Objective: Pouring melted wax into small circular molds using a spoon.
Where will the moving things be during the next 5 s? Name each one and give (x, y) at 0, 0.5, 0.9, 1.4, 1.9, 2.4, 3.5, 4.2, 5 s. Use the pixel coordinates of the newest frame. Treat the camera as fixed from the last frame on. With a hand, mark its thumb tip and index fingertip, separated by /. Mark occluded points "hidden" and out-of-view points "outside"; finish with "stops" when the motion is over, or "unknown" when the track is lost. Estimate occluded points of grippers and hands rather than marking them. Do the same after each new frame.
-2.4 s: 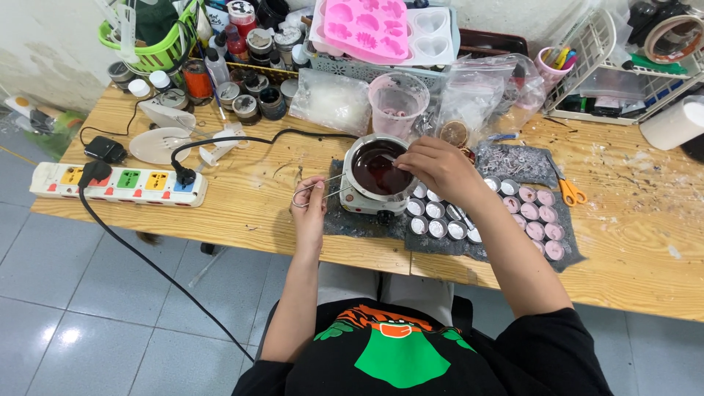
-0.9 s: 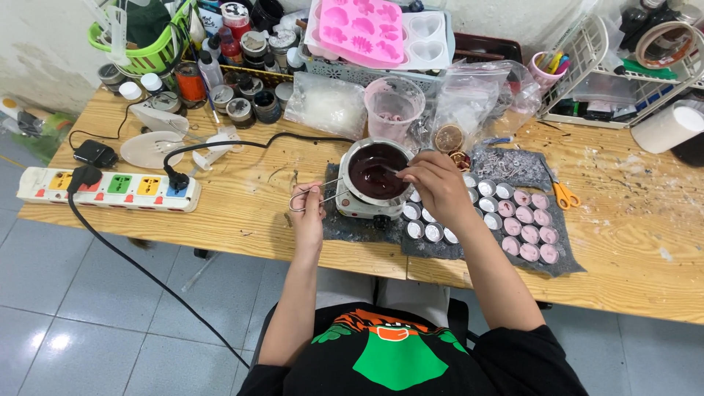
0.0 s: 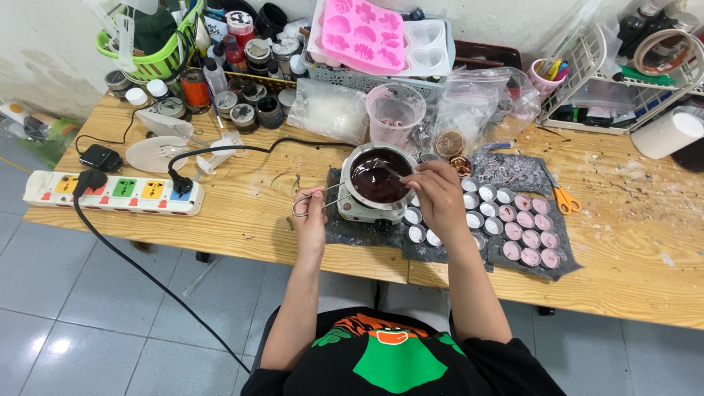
metal spoon: (394, 173) (395, 175) (407, 167) (407, 183) (409, 173) (406, 183) (418, 180) stops
metal tweezers: hidden hidden hidden hidden hidden hidden (454, 209) (394, 180) (406, 165)
right hand: (409, 180)/(407, 178) (411, 182)/(407, 179) (426, 173)/(422, 172) (435, 166)/(421, 172) (446, 166)/(433, 168) (433, 172)/(421, 175) (451, 216)/(460, 214) (401, 188)/(407, 176) (418, 168)/(424, 170)

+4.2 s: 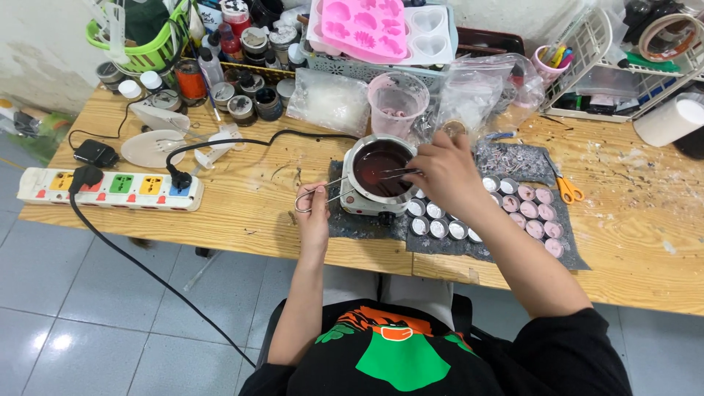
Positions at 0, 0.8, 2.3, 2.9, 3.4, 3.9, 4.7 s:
metal tweezers: (398, 173) (411, 157) (424, 188) (432, 196) (431, 194) (433, 195) (470, 195)
small aluminium tealight cup: hidden (398, 162) (400, 183) (406, 186) (403, 184) (405, 186) (500, 234)
right hand: (406, 180)/(412, 169) (423, 160)/(430, 162) (436, 199)/(439, 195) (439, 206)/(444, 201) (440, 206)/(443, 200) (442, 206)/(446, 200) (538, 229)/(538, 235)

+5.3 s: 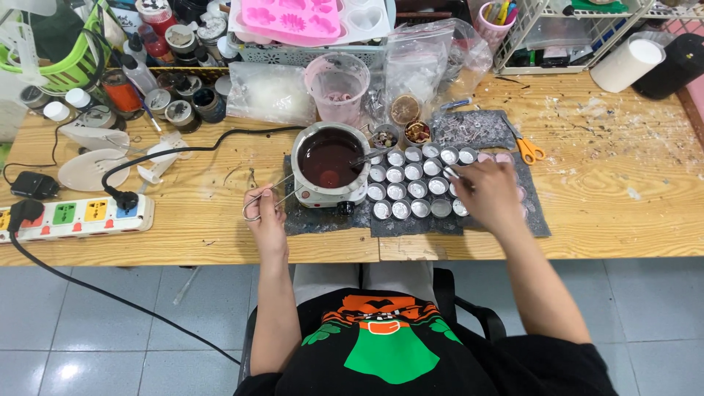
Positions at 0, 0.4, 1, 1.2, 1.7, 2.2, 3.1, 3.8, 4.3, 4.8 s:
metal spoon: (372, 155) (372, 155) (372, 155) (372, 155) (359, 158) (361, 156) (348, 165) (339, 157) stops
metal tweezers: (447, 169) (435, 174) (432, 172) hidden hidden hidden (418, 184) stops
right hand: (453, 182)/(457, 174) (434, 180)/(442, 183) (431, 180)/(445, 185) (406, 166)/(416, 146) (369, 151)/(365, 150) (389, 140)/(377, 145) (363, 165)/(357, 161) (352, 165)/(349, 159) (345, 168)/(342, 164) (345, 168)/(344, 164)

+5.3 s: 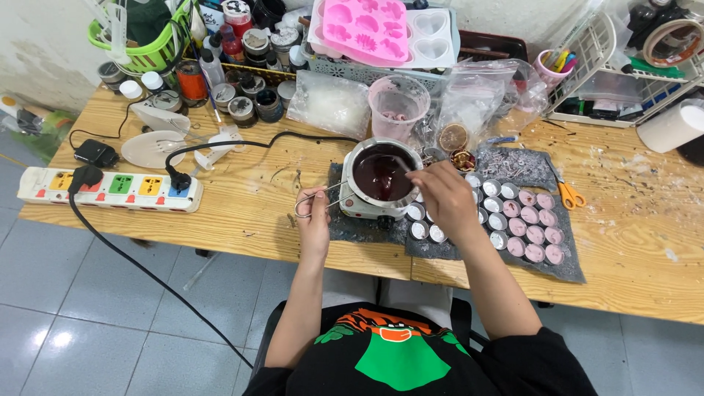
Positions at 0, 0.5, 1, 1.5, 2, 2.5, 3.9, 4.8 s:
metal spoon: (403, 167) (408, 178) (411, 170) (412, 171) (413, 171) (412, 175) (419, 168) (415, 175)
pink wax disc: hidden (365, 178) (377, 177) (379, 168) (381, 171) (374, 184) (383, 174) (380, 183)
right hand: (412, 181)/(412, 175) (443, 164)/(427, 170) (440, 163)/(431, 164) (452, 159)/(436, 162) (449, 160)/(436, 163) (449, 159)/(434, 164) (459, 153)/(442, 158) (446, 160)/(431, 165)

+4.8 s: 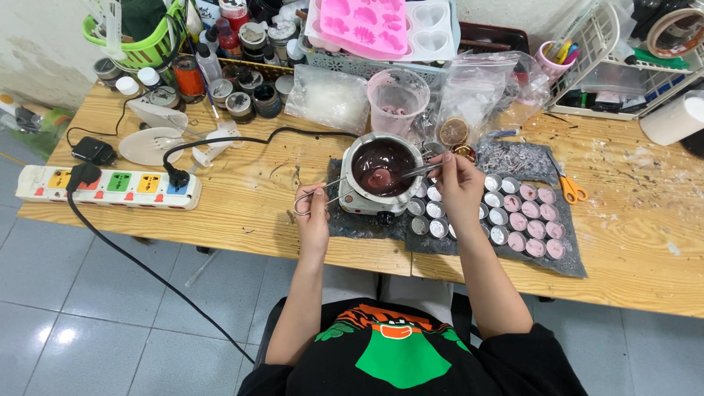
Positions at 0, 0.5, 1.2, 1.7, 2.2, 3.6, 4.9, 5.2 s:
pink wax disc: (380, 179) (383, 175) (378, 172) (381, 165) hidden (378, 169) hidden hidden
right hand: (446, 155)/(431, 161) (461, 151)/(445, 154) (439, 156)/(426, 160) (456, 152)/(440, 156) (433, 156)/(424, 159) (449, 162)/(437, 162) (429, 172)/(423, 171) (441, 171)/(425, 177)

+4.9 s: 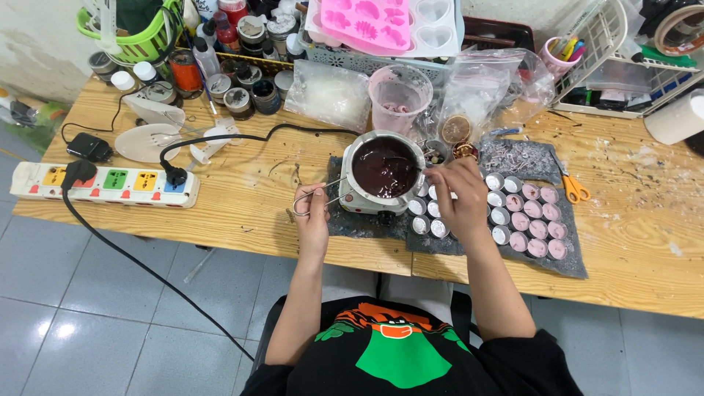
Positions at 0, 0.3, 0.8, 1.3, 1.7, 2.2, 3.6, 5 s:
metal spoon: (409, 164) (410, 181) (419, 159) (410, 181) (406, 176) (411, 179) (410, 182) (412, 191)
right hand: (431, 172)/(425, 170) (443, 170)/(427, 176) (449, 167)/(440, 165) (447, 171)/(430, 176) (452, 170)/(434, 172) (443, 168)/(428, 172) (440, 171)/(429, 175) (455, 194)/(441, 196)

